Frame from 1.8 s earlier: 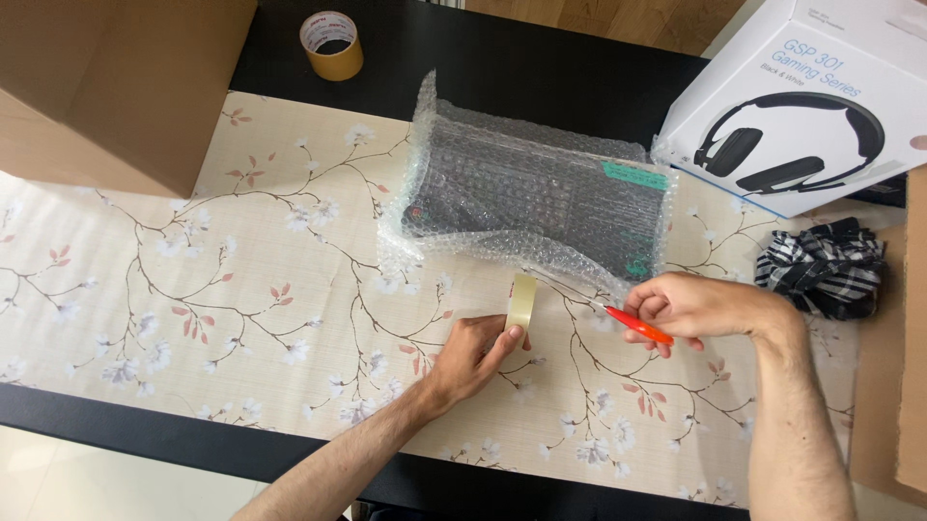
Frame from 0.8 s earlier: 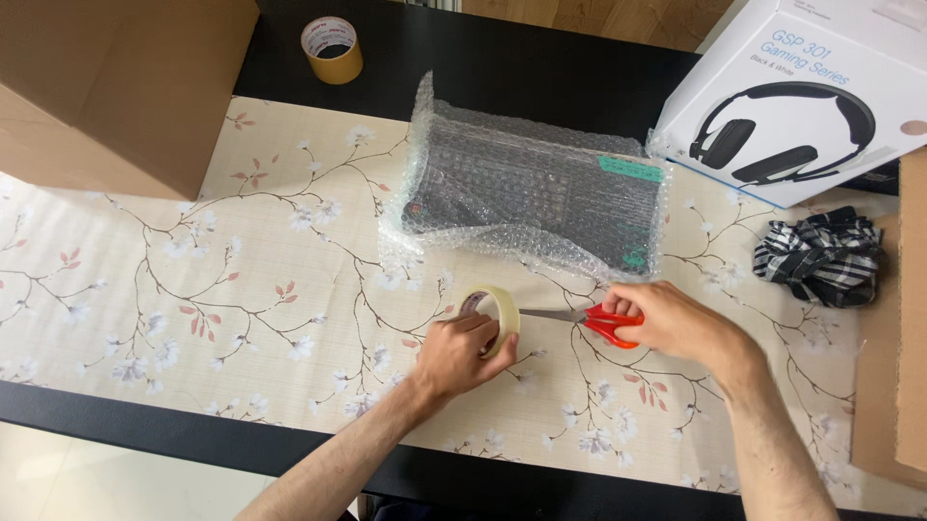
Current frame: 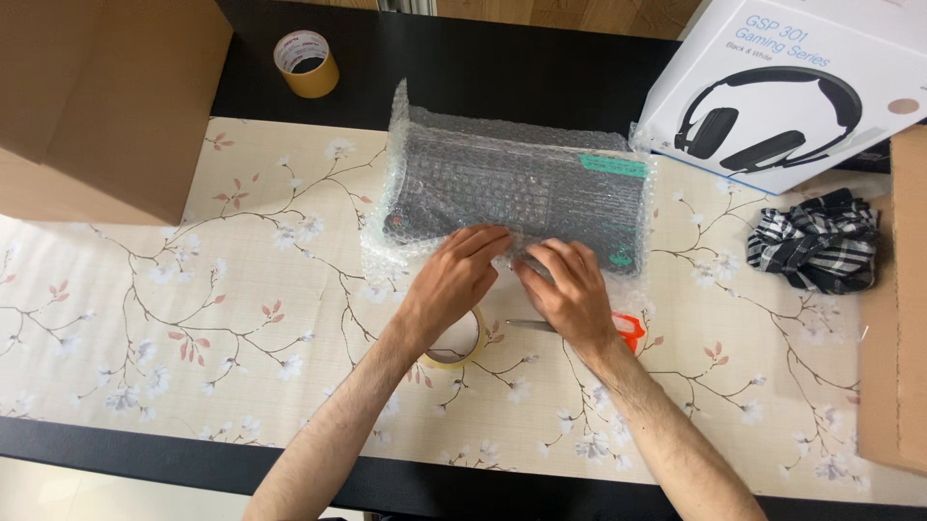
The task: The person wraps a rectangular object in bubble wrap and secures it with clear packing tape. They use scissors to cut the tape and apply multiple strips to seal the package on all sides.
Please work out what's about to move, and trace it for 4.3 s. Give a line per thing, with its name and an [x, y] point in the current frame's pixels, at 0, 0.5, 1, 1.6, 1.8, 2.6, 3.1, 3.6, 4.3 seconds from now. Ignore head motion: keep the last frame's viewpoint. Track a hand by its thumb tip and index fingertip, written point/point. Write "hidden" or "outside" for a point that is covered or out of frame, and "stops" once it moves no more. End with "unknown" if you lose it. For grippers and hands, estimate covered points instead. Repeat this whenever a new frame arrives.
bubble-wrapped keyboard box: [519, 195] [520, 195] [517, 194] [511, 194] [511, 194] [493, 191] [486, 184] [495, 187] [477, 178]
clear packing tape roll: [452, 334] [452, 334] [452, 334] [452, 334] [452, 334] [452, 334] [452, 334] [455, 326] [557, 333]
left hand: [486, 260]/[511, 244] [507, 261]/[511, 243] [506, 263]/[510, 244] [427, 289]/[409, 227] [397, 270]/[383, 239] [563, 303]/[550, 292] [565, 282]/[567, 251] [506, 343]/[470, 335] [561, 362]/[558, 343]
right hand: [521, 268]/[520, 268] [518, 257]/[521, 251] [519, 269]/[524, 253] [572, 306]/[597, 242] [606, 323]/[641, 273] [574, 306]/[568, 300] [574, 296]/[575, 287] [572, 291]/[585, 281] [553, 273]/[552, 274]

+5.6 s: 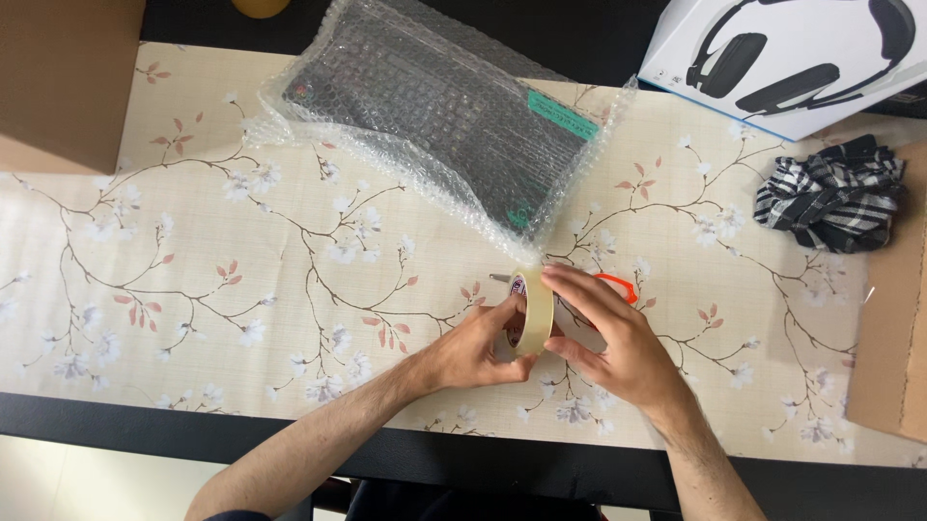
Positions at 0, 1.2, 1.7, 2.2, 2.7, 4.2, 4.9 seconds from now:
bubble-wrapped keyboard box: [442, 124] [442, 124] [442, 124] [442, 124] [442, 124] [444, 100] [445, 99]
clear packing tape roll: [530, 313] [536, 319] [528, 314] [526, 308] [530, 338] [536, 280] [539, 282]
left hand: [540, 359]/[538, 322] [537, 373]/[544, 342] [537, 364]/[540, 332] [541, 354]/[542, 321] [512, 260]/[531, 247] [524, 255]/[519, 247] [528, 258]/[536, 210]
right hand: [540, 342]/[542, 276] [564, 302]/[560, 301] [555, 310]/[556, 305] [549, 303]/[557, 304] [547, 289]/[559, 294] [530, 200]/[540, 194] [545, 228]/[543, 195]

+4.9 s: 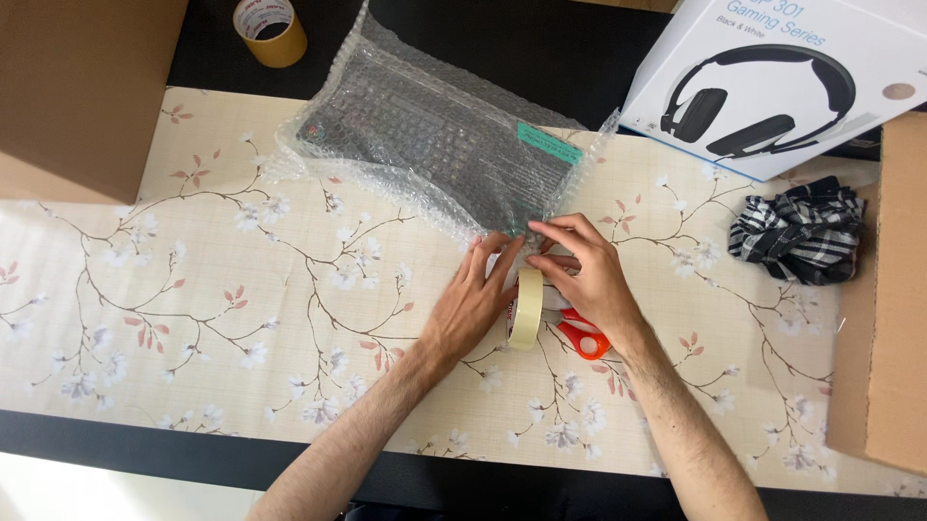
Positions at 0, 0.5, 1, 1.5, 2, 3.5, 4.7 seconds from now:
bubble-wrapped keyboard box: [442, 143] [441, 149] [441, 149] [441, 149] [441, 149] [437, 154] [489, 192]
clear packing tape roll: [526, 308] [524, 310] [515, 312] [517, 326] [515, 332] [450, 331] [439, 338]
red-handled scissors: [562, 321] [567, 323] [611, 304] [528, 265] [604, 336] [579, 337] [579, 337]
left hand: [517, 287]/[524, 242] [537, 343]/[526, 336] [528, 345]/[514, 339] [537, 351]/[514, 353] [529, 364]/[505, 358] [485, 329]/[457, 317] [399, 284]/[396, 277]
right hand: [532, 259]/[530, 229] [591, 353]/[595, 323] [614, 336]/[604, 314] [536, 275]/[524, 254] [615, 375]/[626, 371] [509, 279]/[508, 258] [432, 302]/[409, 280]

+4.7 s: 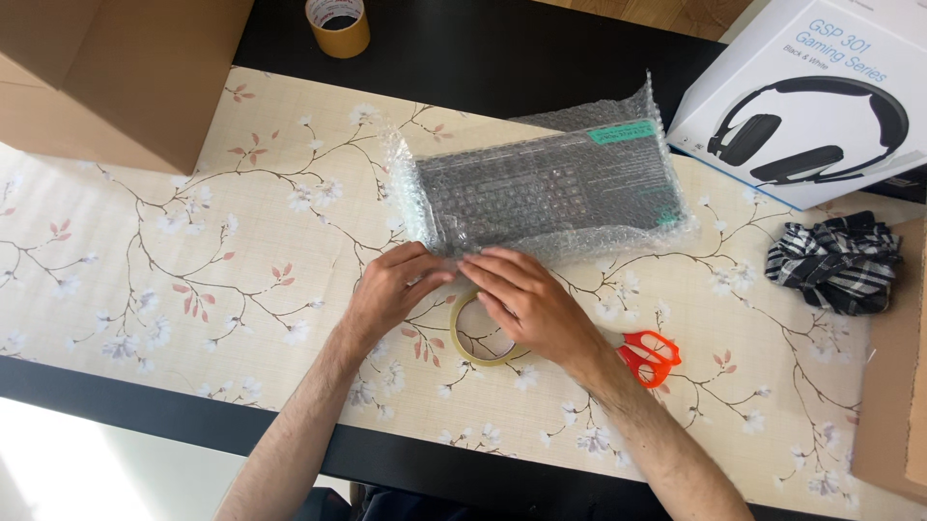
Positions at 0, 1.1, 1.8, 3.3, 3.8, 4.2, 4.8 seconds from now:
clear packing tape roll: [488, 329] [488, 329] [491, 328] [455, 343] [456, 341] [463, 360] [502, 352]
left hand: [452, 273]/[449, 266] [451, 289]/[444, 257] [454, 283]/[461, 271] [454, 305]/[465, 288] [455, 304]/[469, 286] [458, 316]/[460, 285] [491, 293]/[491, 273]
right hand: [486, 293]/[465, 269] [469, 283]/[465, 268] [509, 323]/[519, 299] [459, 339]/[450, 315] [468, 329]/[463, 321] [477, 332]/[476, 331] [507, 305]/[507, 314]

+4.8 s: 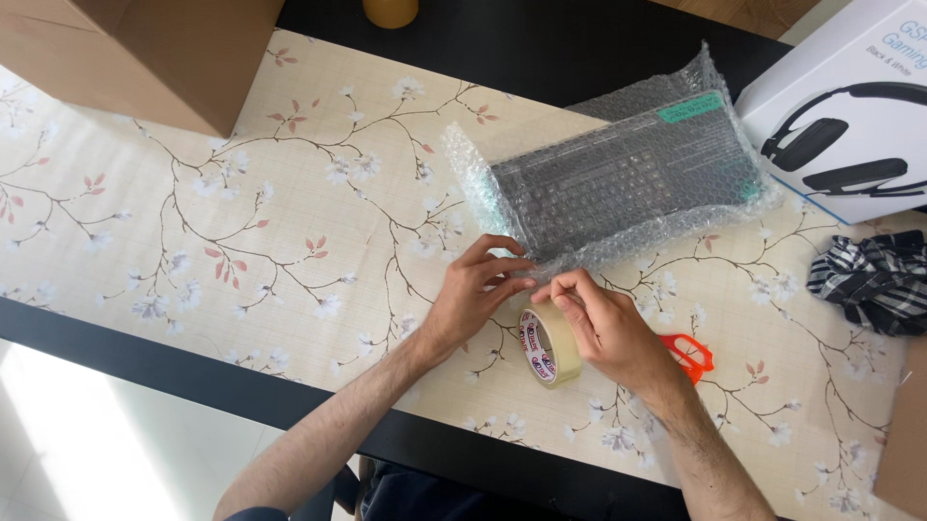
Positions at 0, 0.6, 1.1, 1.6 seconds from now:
clear packing tape roll: [549, 344] [542, 344] [517, 353] [530, 336]
left hand: [533, 283]/[533, 263] [527, 322]/[532, 301] [515, 317]/[521, 305] [522, 314]/[515, 313]
right hand: [555, 297]/[553, 306] [553, 297]/[547, 305] [537, 295]/[535, 296] [542, 255]/[546, 258]

